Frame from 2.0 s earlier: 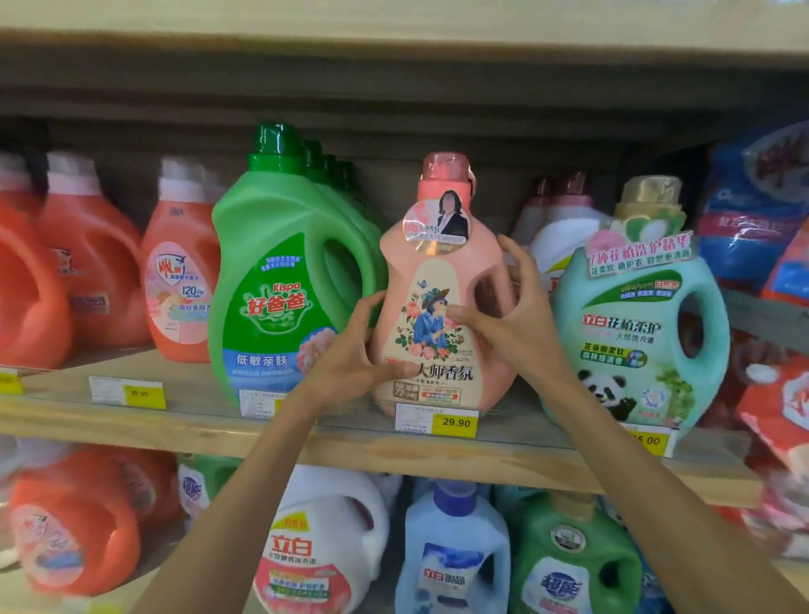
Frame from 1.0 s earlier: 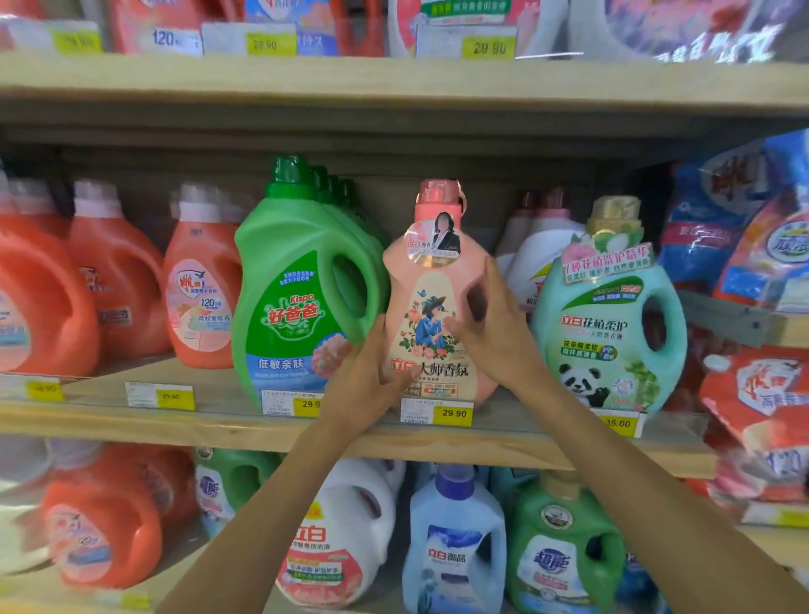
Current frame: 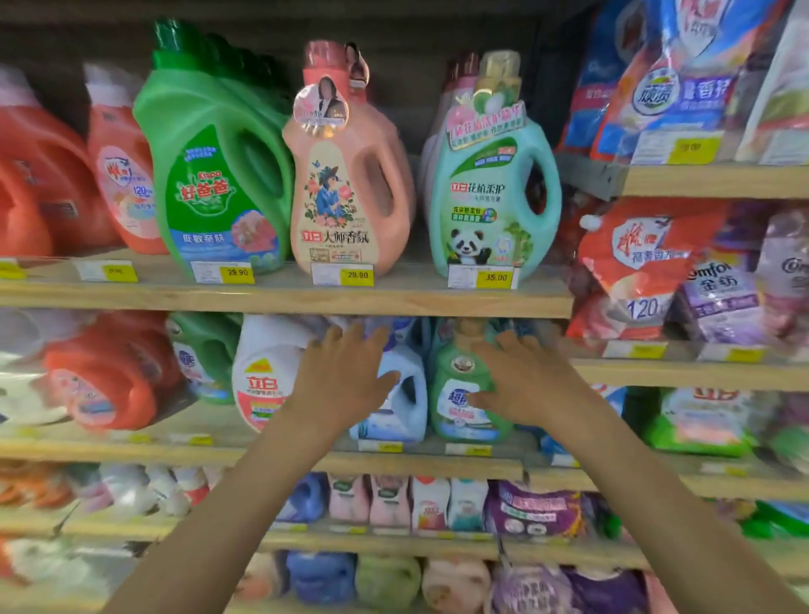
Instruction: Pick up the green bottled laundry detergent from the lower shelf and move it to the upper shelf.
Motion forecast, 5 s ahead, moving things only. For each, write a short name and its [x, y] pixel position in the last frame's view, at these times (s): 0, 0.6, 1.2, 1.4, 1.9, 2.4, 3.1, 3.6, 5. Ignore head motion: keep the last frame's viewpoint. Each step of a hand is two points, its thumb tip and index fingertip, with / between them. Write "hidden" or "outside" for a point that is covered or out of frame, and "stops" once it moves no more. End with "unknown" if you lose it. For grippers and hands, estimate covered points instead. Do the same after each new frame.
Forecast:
green detergent bottle with gold cap: [468, 389] [468, 389] [468, 389] [468, 389] [468, 389] [473, 383] [472, 387] [476, 388] [384, 505]
left hand: [397, 368]/[383, 326] [452, 508]/[435, 460] [457, 507]/[445, 469] [448, 481]/[439, 447] [454, 435]/[445, 395] [464, 424]/[432, 378] [464, 421]/[430, 383] [464, 423]/[436, 385] [362, 555]/[320, 497]
right hand: [466, 393]/[468, 339] [541, 554]/[537, 491] [527, 549]/[523, 499] [516, 526]/[513, 483] [495, 442]/[504, 395] [493, 408]/[511, 361] [482, 410]/[507, 349] [484, 413]/[506, 349] [392, 530]/[416, 426]

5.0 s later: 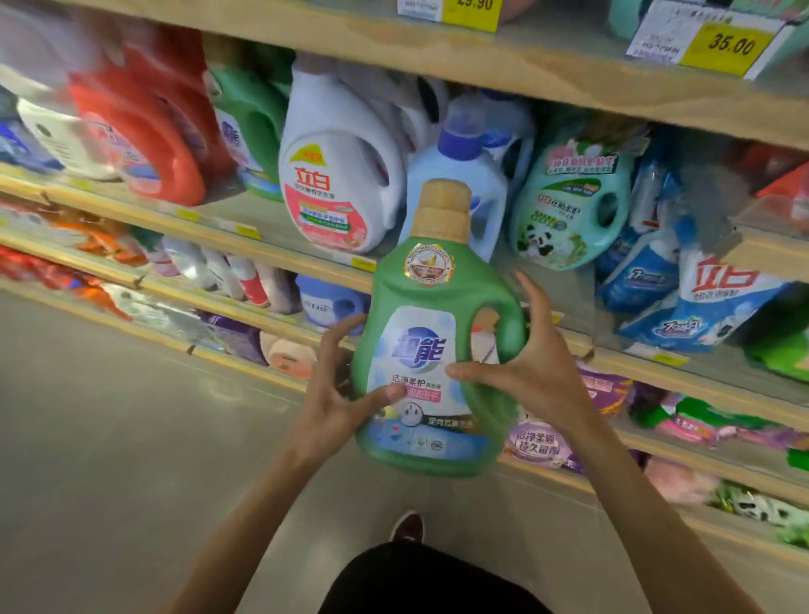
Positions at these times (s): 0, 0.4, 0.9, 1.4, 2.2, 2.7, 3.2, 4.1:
green detergent bottle with gold cap: [439, 348] [396, 456] outside outside [4, 362] [119, 223] [180, 147] [215, 147]
left hand: [404, 391]/[366, 320] [354, 494]/[329, 406] outside/[165, 566] outside outside [91, 245]/[89, 203] [160, 175]/[159, 127] [201, 174]/[184, 128]
right hand: [445, 378]/[506, 268] [401, 488]/[466, 361] outside/[360, 475] outside/[116, 456] outside/[92, 275] [105, 225]/[174, 161] [161, 149]/[224, 93] [211, 179]/[242, 123]

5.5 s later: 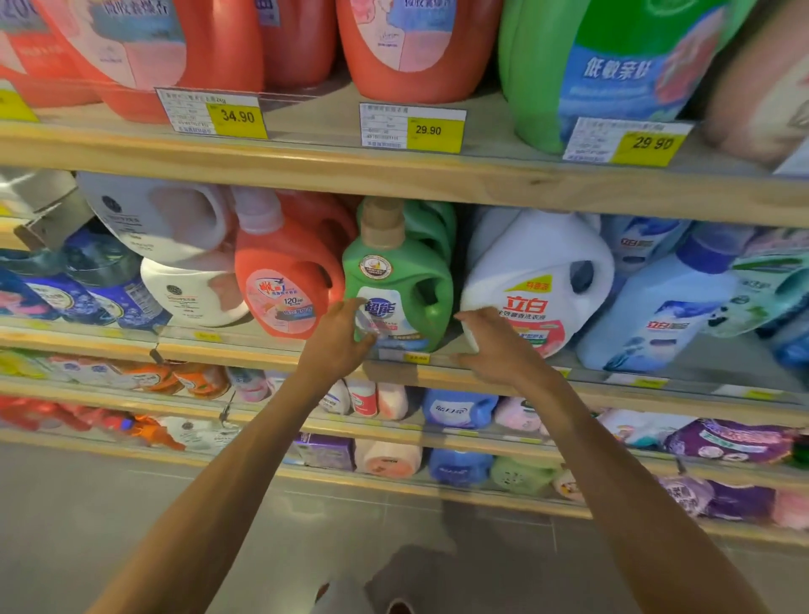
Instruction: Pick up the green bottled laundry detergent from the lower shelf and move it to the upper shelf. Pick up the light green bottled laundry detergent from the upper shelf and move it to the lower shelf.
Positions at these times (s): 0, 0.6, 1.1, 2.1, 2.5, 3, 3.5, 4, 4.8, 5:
left hand: [374, 335]/[363, 305] [416, 381]/[401, 350] [544, 549]/[512, 473] outside outside outside outside outside outside outside
right hand: [451, 357]/[456, 312] [516, 428]/[522, 365] [693, 588]/[693, 476] outside outside outside outside outside outside outside

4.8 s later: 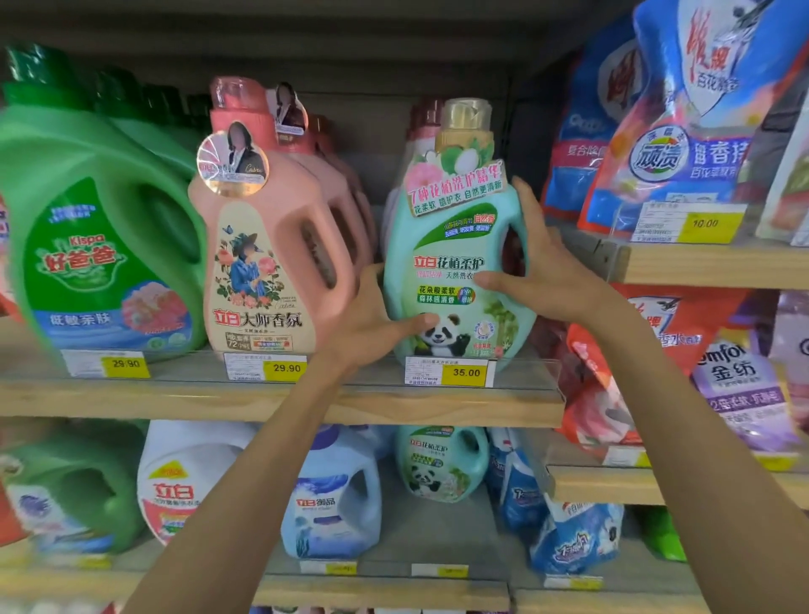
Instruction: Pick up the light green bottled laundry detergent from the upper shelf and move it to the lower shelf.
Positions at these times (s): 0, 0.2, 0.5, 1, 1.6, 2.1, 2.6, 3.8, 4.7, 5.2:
light green detergent bottle with panda label: [460, 263] [460, 263] [461, 263] [464, 199] [382, 421] outside outside [446, 522] [446, 480] [445, 495]
left hand: [431, 320]/[390, 277] [439, 318]/[390, 267] [438, 325]/[390, 267] [417, 308]/[356, 226] [304, 495]/[282, 416] outside outside [422, 585]/[389, 518] [433, 526]/[394, 471] [421, 544]/[397, 483]
right hand: [475, 277]/[520, 180] [473, 278]/[515, 176] [476, 285]/[523, 172] [492, 264]/[582, 77] [398, 444]/[452, 290] outside/[422, 534] outside [456, 531]/[481, 456] [461, 505]/[479, 435] [457, 521]/[485, 459]

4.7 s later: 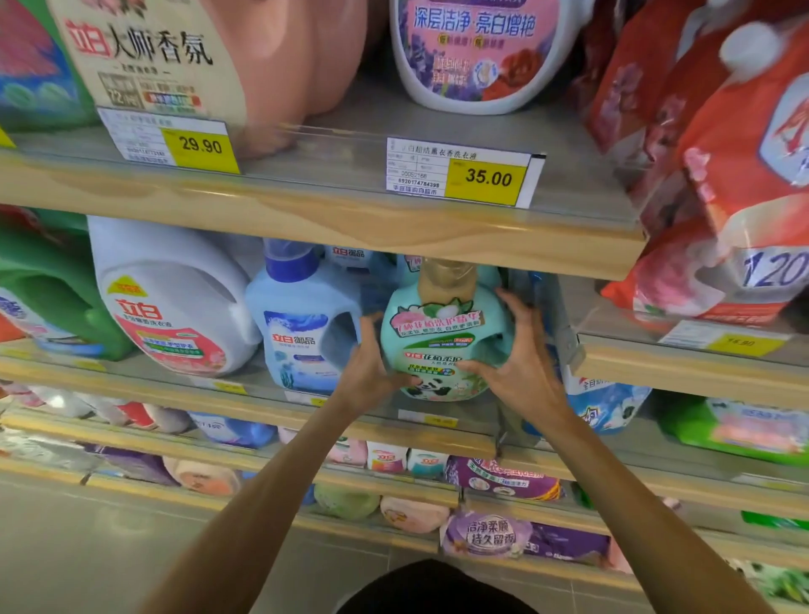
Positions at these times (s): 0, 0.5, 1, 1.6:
light green detergent bottle with panda label: [445, 335] [443, 351] stops
left hand: [425, 380]/[387, 319] [411, 394]/[391, 332] [414, 397]/[391, 331] [390, 412]/[389, 352]
right hand: [457, 364]/[494, 288] [451, 379]/[498, 318] [452, 377]/[497, 316] [451, 417]/[498, 363]

